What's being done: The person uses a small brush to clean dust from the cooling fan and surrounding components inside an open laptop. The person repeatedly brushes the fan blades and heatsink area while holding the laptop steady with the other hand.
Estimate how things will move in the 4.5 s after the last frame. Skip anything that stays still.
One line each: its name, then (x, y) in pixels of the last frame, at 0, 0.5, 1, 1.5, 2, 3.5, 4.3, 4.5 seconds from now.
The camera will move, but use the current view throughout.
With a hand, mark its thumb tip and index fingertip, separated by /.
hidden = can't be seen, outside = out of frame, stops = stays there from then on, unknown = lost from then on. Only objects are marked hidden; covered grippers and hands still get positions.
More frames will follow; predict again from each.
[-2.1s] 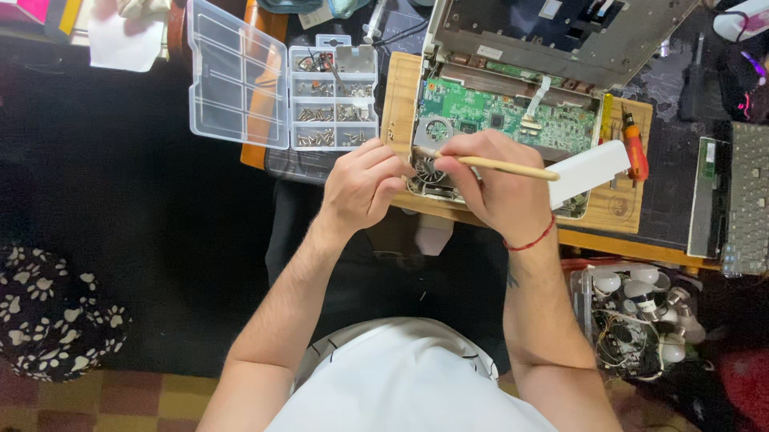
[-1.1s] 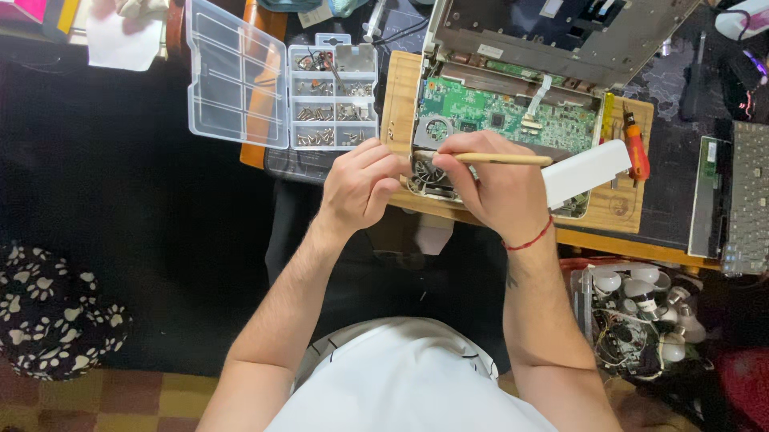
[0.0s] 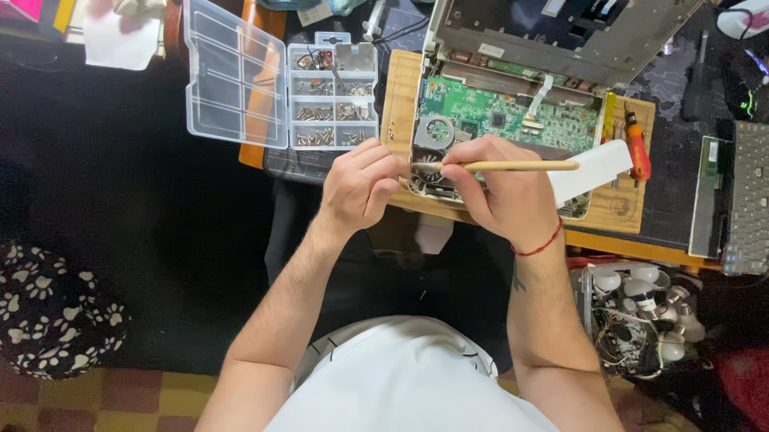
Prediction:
small wooden-handled paintbrush: (494, 166) (499, 165) (490, 167) (483, 165) (509, 164) (571, 246) (577, 223) (561, 234)
left hand: (394, 191)/(405, 179) (394, 192)/(406, 180) (395, 192)/(406, 180) (394, 191)/(401, 182) (391, 192)/(400, 184) (456, 268)/(453, 282) (413, 229)/(431, 238) (434, 228)/(440, 242)
right hand: (447, 164)/(445, 160) (449, 163)/(446, 160) (446, 164)/(444, 162) (446, 164)/(441, 163) (457, 160)/(457, 155) (546, 243)/(534, 228) (560, 220)/(544, 211) (529, 229)/(523, 218)

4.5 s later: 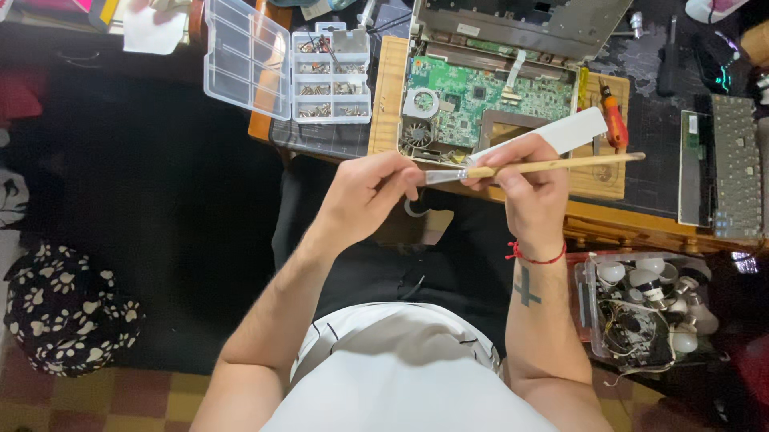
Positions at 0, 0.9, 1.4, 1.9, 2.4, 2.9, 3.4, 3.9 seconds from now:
small wooden-handled paintbrush: (529, 167) (524, 135) (504, 116) (444, 112) (441, 100) (426, 106) (476, 96) (483, 103)
left hand: (414, 166)/(421, 182) (371, 123)/(386, 135) (387, 129)/(398, 130) (376, 124)/(392, 138) (373, 126)/(391, 138) (374, 129)/(393, 140) (375, 128)/(396, 135) (374, 130)/(399, 133)
right hand: (500, 166)/(497, 163) (489, 125)/(492, 124) (468, 112)/(468, 113) (415, 103)/(412, 105) (415, 106)/(412, 110) (405, 108)/(402, 109) (438, 107)/(429, 105) (445, 107)/(435, 101)

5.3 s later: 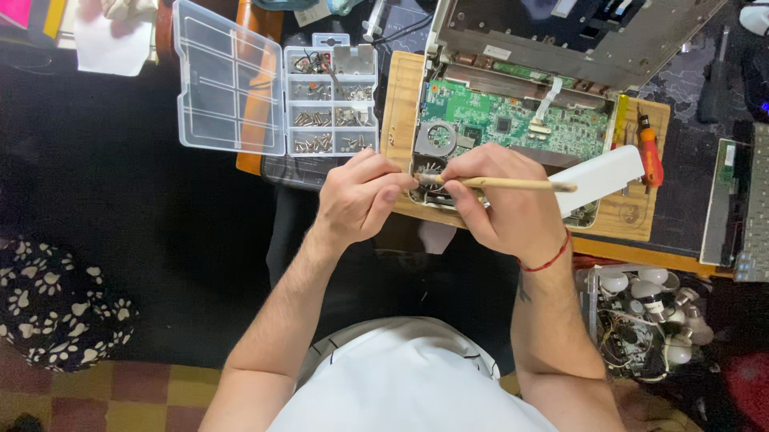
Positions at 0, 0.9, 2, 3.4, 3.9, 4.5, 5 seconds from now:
small wooden-handled paintbrush: (493, 182) (535, 175) (517, 175) (442, 140) (421, 135) (430, 141) (442, 140)
right hand: (452, 183)/(442, 174) (485, 173)/(473, 165) (472, 171)/(463, 167) (423, 153)/(427, 151) (410, 150)/(431, 156) (417, 147)/(429, 150) (421, 151)/(429, 150)

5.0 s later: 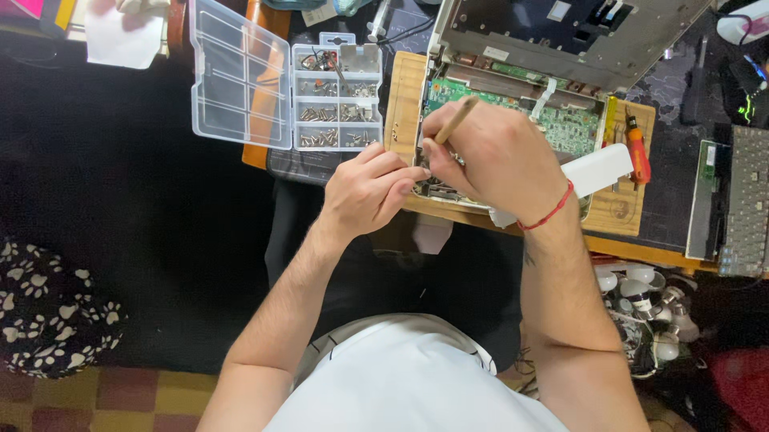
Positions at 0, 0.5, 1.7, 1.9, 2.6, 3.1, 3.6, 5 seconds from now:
small wooden-handled paintbrush: (448, 131) (518, 112) (484, 143) (452, 148) (460, 148) (461, 150) (473, 149) (534, 153)
right hand: (429, 140)/(436, 141) (469, 129)/(462, 122) (445, 143)/(458, 150) (431, 141)/(446, 151) (435, 142)/(448, 152) (438, 142)/(451, 153) (443, 143)/(454, 150) (486, 154)/(484, 152)

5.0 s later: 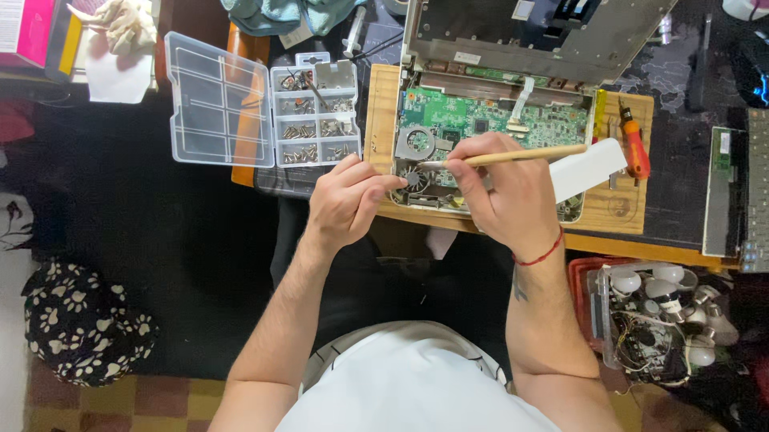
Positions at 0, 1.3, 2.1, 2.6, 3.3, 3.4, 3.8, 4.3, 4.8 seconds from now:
small wooden-handled paintbrush: (500, 157) (479, 168) (485, 169) (493, 162) (485, 161) (479, 160) (464, 157) (474, 156) (479, 155)
right hand: (450, 161)/(451, 159) (440, 169)/(435, 168) (445, 168)/(440, 168) (450, 163)/(449, 167) (444, 163)/(441, 166) (440, 162)/(435, 162) (429, 163)/(431, 164) (439, 163)/(438, 163) (441, 160)/(440, 161)

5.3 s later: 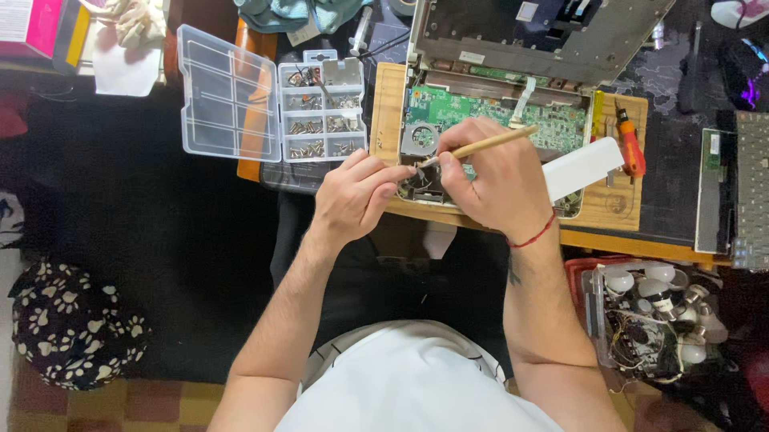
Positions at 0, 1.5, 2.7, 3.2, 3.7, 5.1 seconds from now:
small wooden-handled paintbrush: (476, 146) (481, 144) (484, 149) (482, 148) (480, 145) (498, 140)
right hand: (441, 152)/(439, 155) (444, 152)/(444, 155) (446, 152)/(445, 154) (441, 152)/(442, 155) (443, 151)/(442, 153) (458, 150)/(452, 154)

